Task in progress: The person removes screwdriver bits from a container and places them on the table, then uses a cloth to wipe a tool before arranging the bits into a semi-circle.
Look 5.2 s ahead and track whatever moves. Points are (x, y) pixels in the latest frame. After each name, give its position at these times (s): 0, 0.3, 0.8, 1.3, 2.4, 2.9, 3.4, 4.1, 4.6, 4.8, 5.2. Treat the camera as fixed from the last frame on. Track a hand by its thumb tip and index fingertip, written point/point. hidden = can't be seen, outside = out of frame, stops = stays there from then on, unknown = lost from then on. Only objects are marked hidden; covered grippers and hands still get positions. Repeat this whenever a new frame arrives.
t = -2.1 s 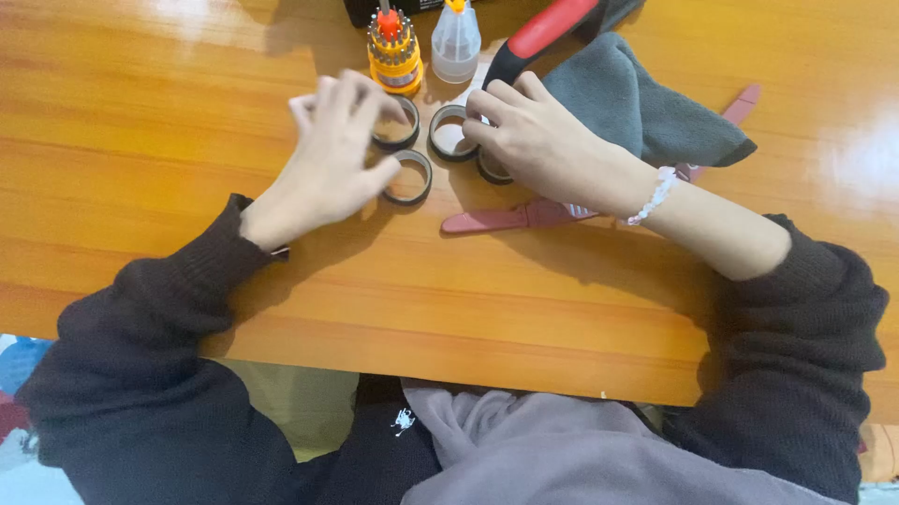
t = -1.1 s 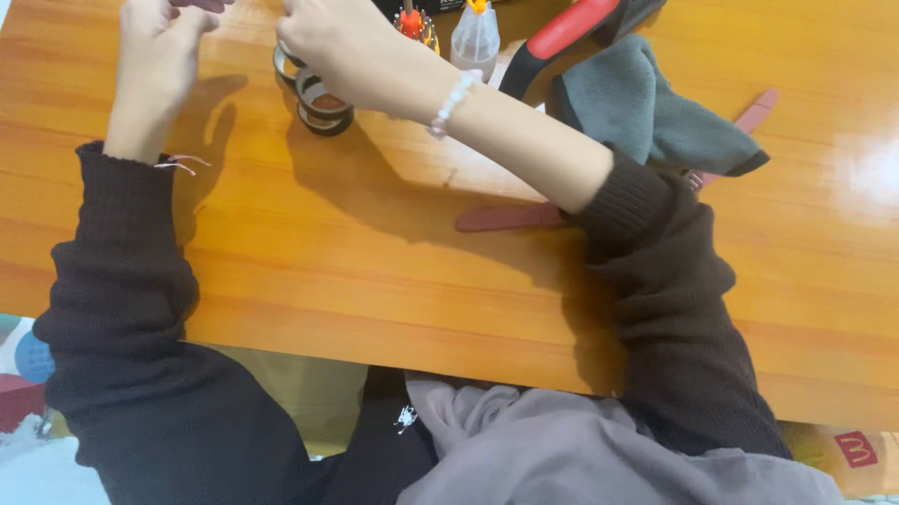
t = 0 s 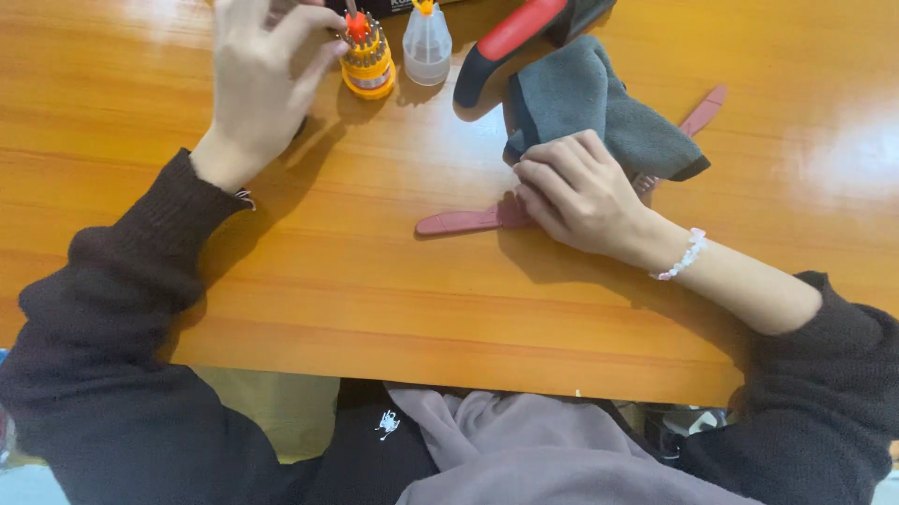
silver screwdriver bit: hidden hidden hidden (363, 52) (419, 147) stops
silver screwdriver bit: hidden hidden hidden hidden hidden hidden (386, 71) (416, 142) stops
left hand: (333, 48)/(325, 34) (341, 59)/(344, 47) (343, 45)/(335, 44) (365, 59)/(355, 41) (355, 61)/(361, 44) (342, 48)/(346, 48) (379, 73)/(373, 66) (423, 122)/(415, 107) (342, 49)/(344, 46) (352, 49)/(347, 50) (403, 88)/(391, 81)
right hand: (523, 187)/(521, 170) (534, 173)/(533, 158) (530, 172)/(529, 155) (531, 172)/(529, 154) (528, 173)/(526, 151) stops

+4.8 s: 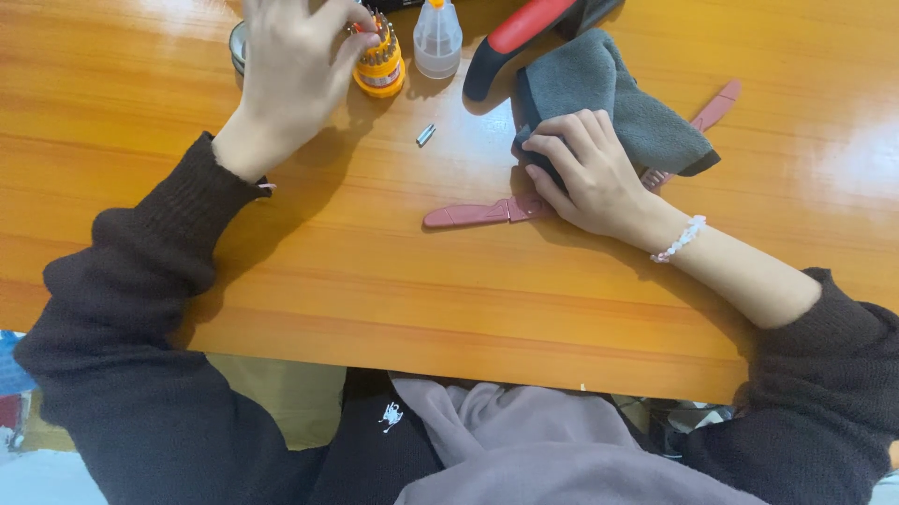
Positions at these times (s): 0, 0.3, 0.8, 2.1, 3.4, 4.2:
silver screwdriver bit: hidden (411, 84) (426, 121) (424, 125) stops
left hand: (362, 36)/(357, 37) (412, 77)/(401, 69) (434, 125)/(425, 117) (421, 113)/(414, 107) (378, 47)/(367, 53) (381, 57)/(371, 53)

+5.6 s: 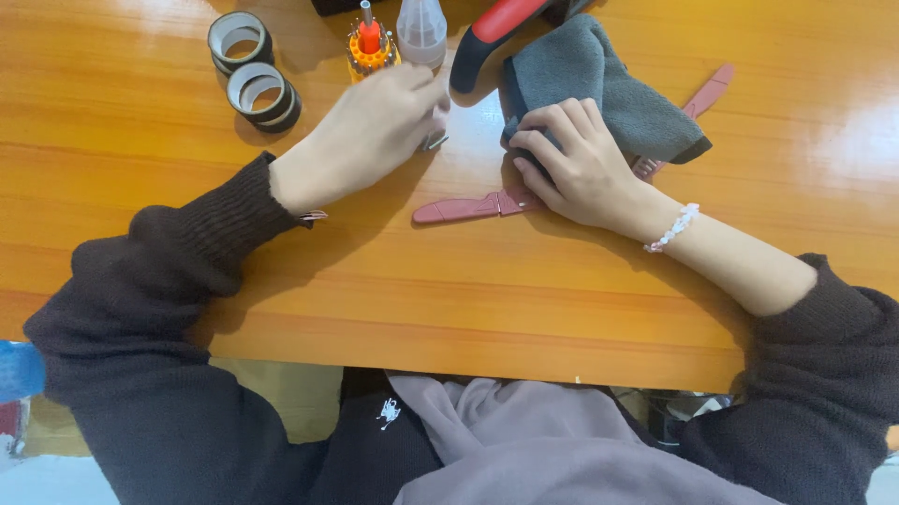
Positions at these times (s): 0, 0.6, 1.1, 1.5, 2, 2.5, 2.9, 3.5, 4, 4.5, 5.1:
red-orange screwdriver handle: (369, 35) (368, 40) (343, 75) (338, 125) (354, 133) stops
left hand: (441, 124)/(437, 104) (365, 18)/(357, 11) (317, 23)/(307, 19) (331, 72)/(333, 29) (365, 13)/(343, 16) (373, 38)/(360, 39) (431, 89)/(403, 75) (462, 159)/(444, 134) (385, 38)/(359, 11) (378, 53)/(367, 47) (403, 75)/(395, 59)

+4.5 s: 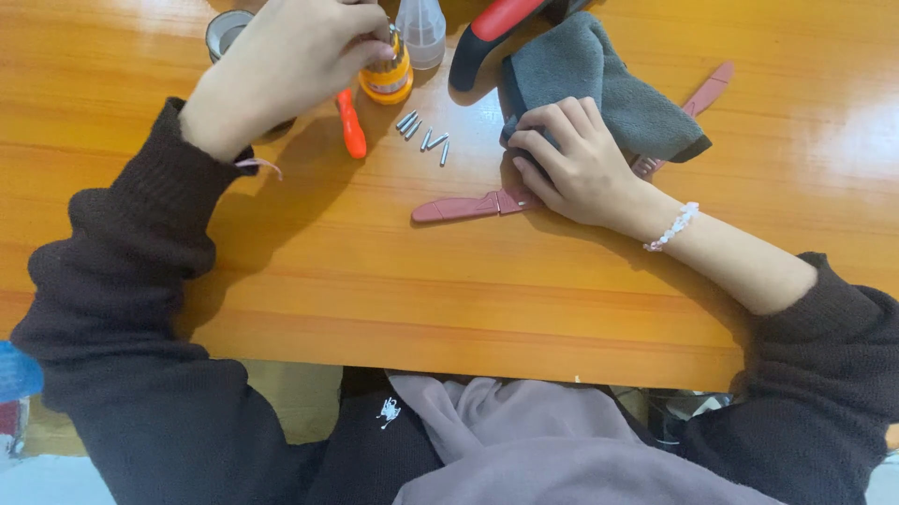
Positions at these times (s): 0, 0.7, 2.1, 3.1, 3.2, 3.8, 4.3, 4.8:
left hand: (379, 51)/(368, 45) (405, 73)/(396, 57) (415, 19)/(390, 6) (406, 20)/(412, 9) (439, 51)/(427, 46) (478, 122)/(462, 106) (471, 75)/(448, 65) unknown

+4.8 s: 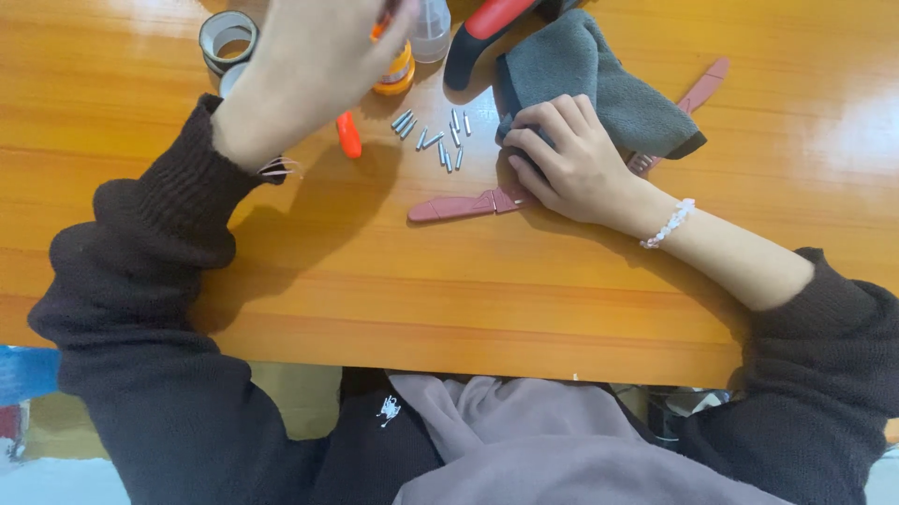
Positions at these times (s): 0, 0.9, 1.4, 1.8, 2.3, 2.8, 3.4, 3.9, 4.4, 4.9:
orange screwdriver bit holder: (391, 60) (383, 53) (379, 56) (381, 59) (434, 70) (423, 76) (397, 56) (397, 47) (397, 41) (394, 13)
bunch of silver screwdriver bits: hidden (382, 47) (378, 50) (378, 52) (423, 57) (396, 75) hidden hidden (391, 90) (392, 83)
right hand: (512, 158)/(512, 141) (513, 159)/(510, 139) (512, 160)/(510, 141) (511, 159)/(508, 141) (476, 126)/(480, 50) (451, 110)/(442, 37) (406, 82)/(390, 13) (402, 74)/(391, 9) (394, 66)/(397, 16) outside

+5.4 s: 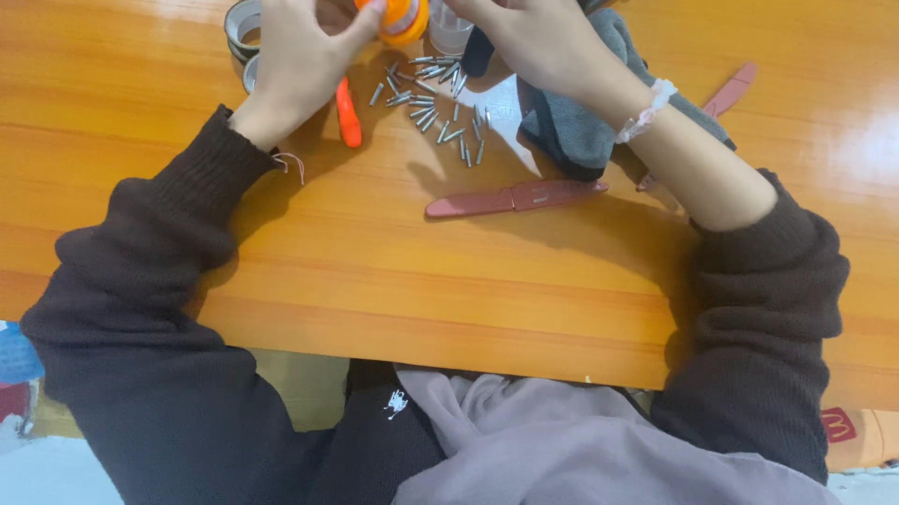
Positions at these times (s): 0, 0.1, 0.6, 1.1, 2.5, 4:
gray cloth: (604, 101) (604, 101) (604, 101) (604, 101) (645, 92) (593, 96)
left hand: (369, 10)/outside (377, 22)/(359, 5) (380, 32)/outside (459, 166)/(456, 89) (480, 116)/(478, 95) (522, 111)/(501, 92)
right hand: outside/(452, 3) (457, 0)/(455, 4) (498, 153)/(488, 104) (536, 174)/(525, 136) (552, 144)/(555, 115) (528, 131)/(538, 97)

